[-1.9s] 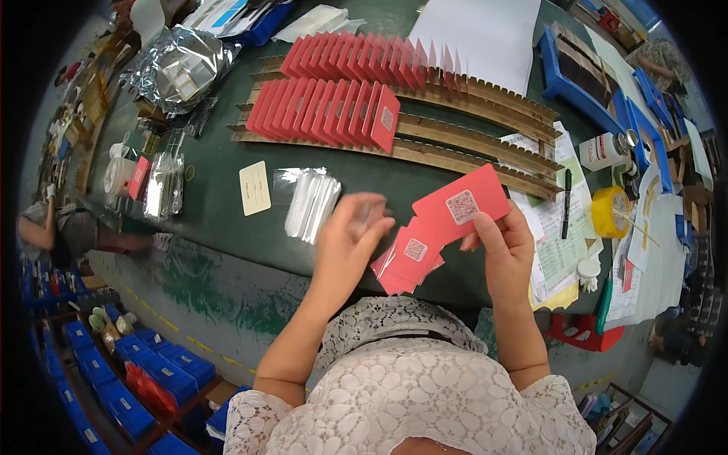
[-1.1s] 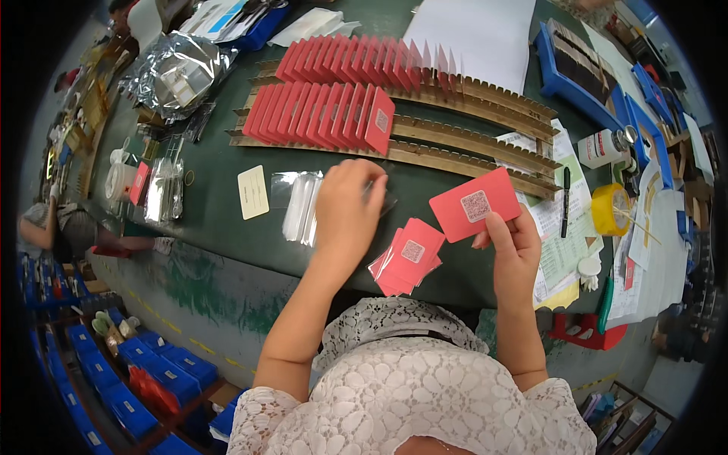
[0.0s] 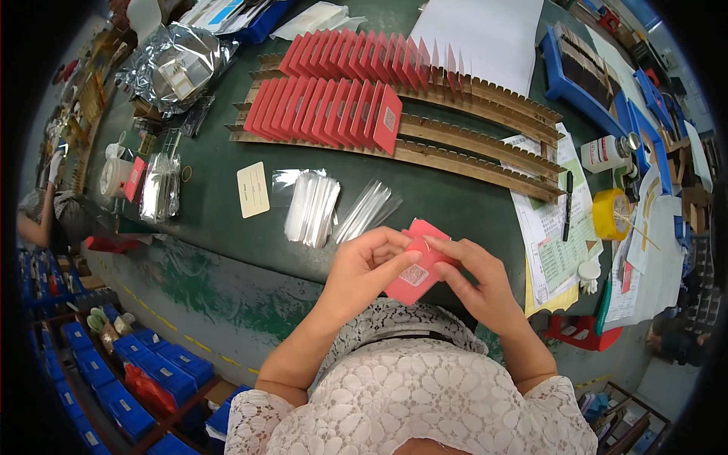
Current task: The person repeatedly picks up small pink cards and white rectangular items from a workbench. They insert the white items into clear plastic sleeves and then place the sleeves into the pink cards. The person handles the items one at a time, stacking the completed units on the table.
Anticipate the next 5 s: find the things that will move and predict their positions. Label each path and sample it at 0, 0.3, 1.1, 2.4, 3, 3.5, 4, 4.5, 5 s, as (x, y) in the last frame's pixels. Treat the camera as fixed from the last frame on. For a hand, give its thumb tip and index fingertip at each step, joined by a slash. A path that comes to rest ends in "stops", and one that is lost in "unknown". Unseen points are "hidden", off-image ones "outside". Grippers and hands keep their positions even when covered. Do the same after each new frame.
pink card with QR code: (415, 271) (424, 244) (424, 244) hidden hidden hidden hidden hidden hidden
pink card with QR code: (388, 119) (388, 119) (422, 208) (431, 231) (421, 255) stops
pink card with QR code: hidden hidden (378, 115) (378, 115) (378, 115) (409, 146) (457, 219) (459, 239) (479, 222)
small bunch of clear plastic sleeves: (367, 210) (377, 196) (366, 199) (366, 199) (371, 194) (371, 199) (369, 198) (389, 250) (371, 213)
single clear plastic sleeve: (413, 272) (421, 248) (421, 248) hidden hidden hidden hidden hidden hidden
single clear plastic sleeve: hidden hidden (385, 252) (409, 260) (419, 258) stops
left hand: (415, 256)/(414, 248) (390, 215)/(381, 205) (385, 222)/(395, 215) (402, 245)/(406, 243) (372, 212)/(360, 210) (373, 217)/(359, 206) (365, 213)/(354, 202) (392, 239)/(398, 219) (370, 205)/(361, 193)
right hand: (441, 272)/(432, 240) (445, 215)/(444, 183) (415, 263)/(433, 193) (451, 242)/(450, 200) (419, 174)/(421, 131) (403, 181)/(418, 114) (444, 270)/(472, 199) (448, 293)/(476, 224) (520, 225)/(481, 207)

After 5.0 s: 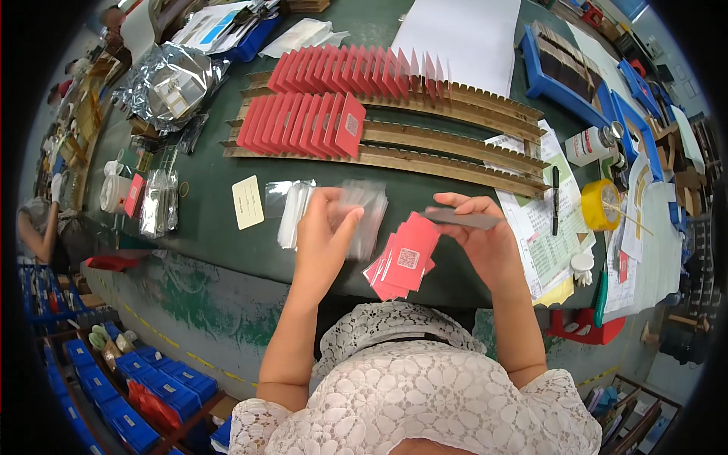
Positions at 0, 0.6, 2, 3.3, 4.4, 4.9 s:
pink card with QR code: (461, 220) (448, 217) (433, 212) (449, 218) (436, 242) (412, 260)
small bunch of clear plastic sleeves: (358, 218) (366, 249) (378, 258) (378, 249) (386, 254) (333, 243)
single clear plastic sleeve: hidden hidden (398, 273) (407, 275) (408, 283) (411, 263)
left hand: (358, 211)/(349, 201) (364, 231)/(369, 217) (393, 266)/(384, 253) (395, 254)/(383, 237) (414, 264)/(410, 252) (355, 225)/(349, 206)
right hand: (500, 219)/(462, 206) (467, 217)/(453, 214) (447, 230)/(448, 216) (460, 232)/(467, 234) (457, 242)/(452, 227) (434, 246)/(432, 230)

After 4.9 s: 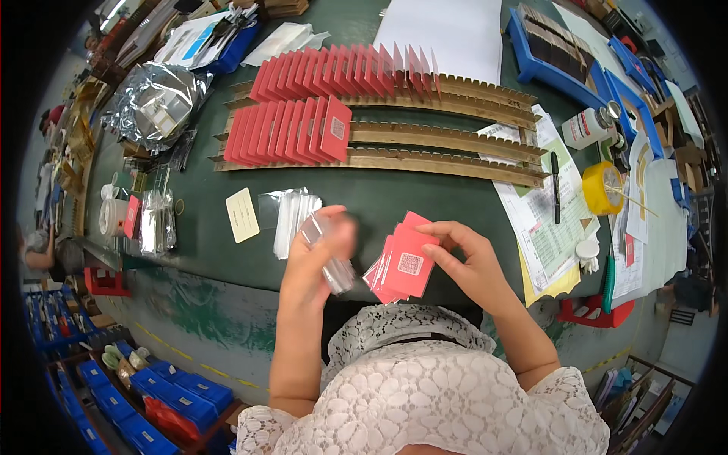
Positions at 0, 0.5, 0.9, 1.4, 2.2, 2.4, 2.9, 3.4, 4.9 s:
pink card with QR code: (337, 129) (337, 129) (337, 129) (337, 129) (363, 206) (380, 217) (406, 220) (423, 214) (402, 268)
small bunch of clear plastic sleeves: (328, 253) (358, 257) (357, 256) (329, 256) (321, 248) (327, 248) (337, 251) (343, 258) (342, 245)
single clear plastic sleeve: hidden hidden hidden (369, 263) (358, 267) (364, 273) (375, 269) (383, 271) (404, 270)
left hand: (349, 232)/(343, 212) (366, 234)/(383, 214) (375, 239)/(372, 236) (365, 251)/(364, 247) (342, 231)/(348, 238) (359, 237)/(357, 245) (364, 243)/(369, 246) (379, 254)/(381, 253) (383, 242)/(379, 228)
right hand: (432, 246)/(429, 229) (394, 270)/(391, 270) (401, 266)/(400, 252) (383, 241)/(386, 239) (381, 250)/(369, 183) (403, 250)/(391, 185) (433, 229)/(425, 214) (446, 227)/(444, 216) (428, 269)/(416, 237)

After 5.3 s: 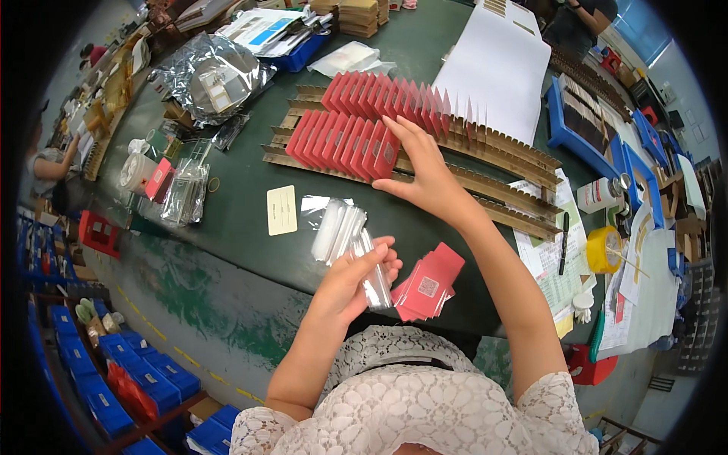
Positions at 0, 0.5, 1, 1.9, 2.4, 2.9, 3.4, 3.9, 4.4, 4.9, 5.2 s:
pink card with QR code: (388, 152) (428, 235) (459, 236) (457, 234) (450, 235) (473, 228) (450, 252) (421, 280) (428, 282) stops
pink card with QR code: hidden (377, 151) (377, 151) (377, 151) (377, 151) (377, 151) (377, 151) (377, 151) (376, 151) (418, 226) (429, 232)
small bunch of clear plastic sleeves: (371, 271) (379, 270) (395, 271) (402, 291) (392, 294) (383, 288) (378, 290) (381, 290) (365, 283) (365, 278) (370, 276)
single clear plastic sleeve: hidden hidden hidden (438, 295) (429, 293) (425, 279) (418, 286) (421, 282) (428, 283) stops
left hand: (380, 246)/(387, 243) (406, 261)/(404, 252) (406, 253)/(416, 243) (444, 305)/(435, 288) (428, 275)/(428, 275) (414, 273)/(411, 268) (408, 258)/(413, 258) (411, 252)/(413, 251) (371, 233)/(385, 243) (392, 244)/(395, 240) (407, 253)/(405, 245)
right hand: (381, 183)/(389, 122) (430, 271)/(443, 210) (473, 248)/(472, 237) (480, 251)/(475, 240) (475, 242)/(466, 243) (494, 242)/(485, 238) (471, 261)/(464, 254) (446, 276)/(439, 248) (380, 187)/(388, 129) (418, 268)/(432, 199) (443, 263)/(447, 219)

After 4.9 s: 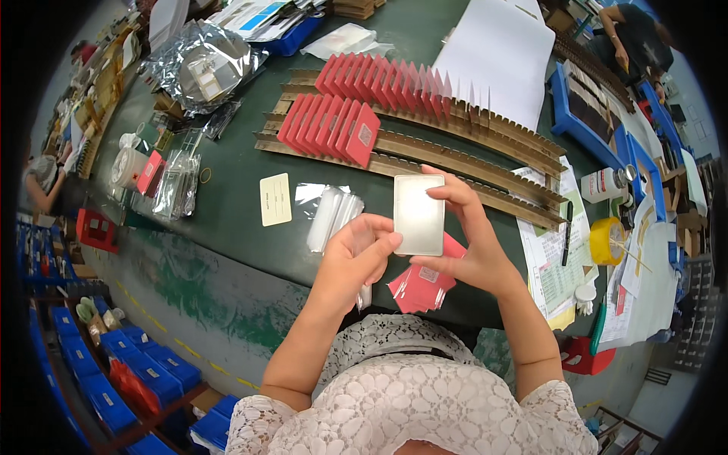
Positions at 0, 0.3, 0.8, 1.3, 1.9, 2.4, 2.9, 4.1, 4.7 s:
pink card with QR code: (419, 215) (432, 221) (477, 204) (482, 203) (471, 219) (478, 218) (470, 227) (428, 278) (427, 281)
green and cream printed card: (275, 199) (275, 199) (275, 199) (275, 199) (275, 199) (275, 199) (275, 199) (273, 196) (252, 183)
small bunch of clear plastic sleeves: (364, 267) (371, 265) (389, 251) (395, 230) (390, 234) stops
single clear plastic sleeve: hidden hidden hidden hidden (422, 267) (425, 273) (414, 271) (426, 281) (425, 283)
left hand: (391, 233)/(394, 229) (407, 243)/(405, 235) (420, 247)/(413, 236) (386, 198)/(389, 196) (422, 249)/(430, 250) (421, 255)/(426, 253) (414, 244)/(427, 246) (282, 201)/(264, 195) (257, 198)/(248, 200)
right hand: (419, 259)/(434, 186) (445, 253)/(450, 208) (482, 223)/(475, 212) (489, 221)/(480, 214) (481, 236)/(471, 229) (484, 238)/(477, 227) (481, 241)/(473, 232) (450, 268)/(448, 247) (464, 260)/(462, 245)

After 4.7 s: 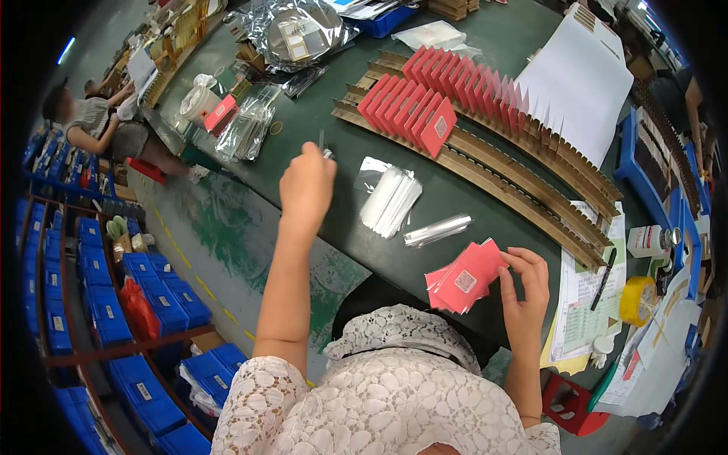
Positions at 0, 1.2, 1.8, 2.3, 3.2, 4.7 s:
green and cream printed card: (322, 146) (466, 246) (476, 242) (391, 186) (327, 54) (467, 242)
left hand: (324, 160)/(314, 160) (402, 223)/(399, 218) (404, 216)/(402, 234) (369, 186)/(372, 196) (309, 62)/(313, 64) (446, 260)/(445, 257)
right hand: (505, 273)/(508, 258) (487, 254)/(490, 241) (494, 250)/(500, 234) (475, 252)/(475, 230) (498, 247)/(498, 228) (469, 249)/(491, 207)

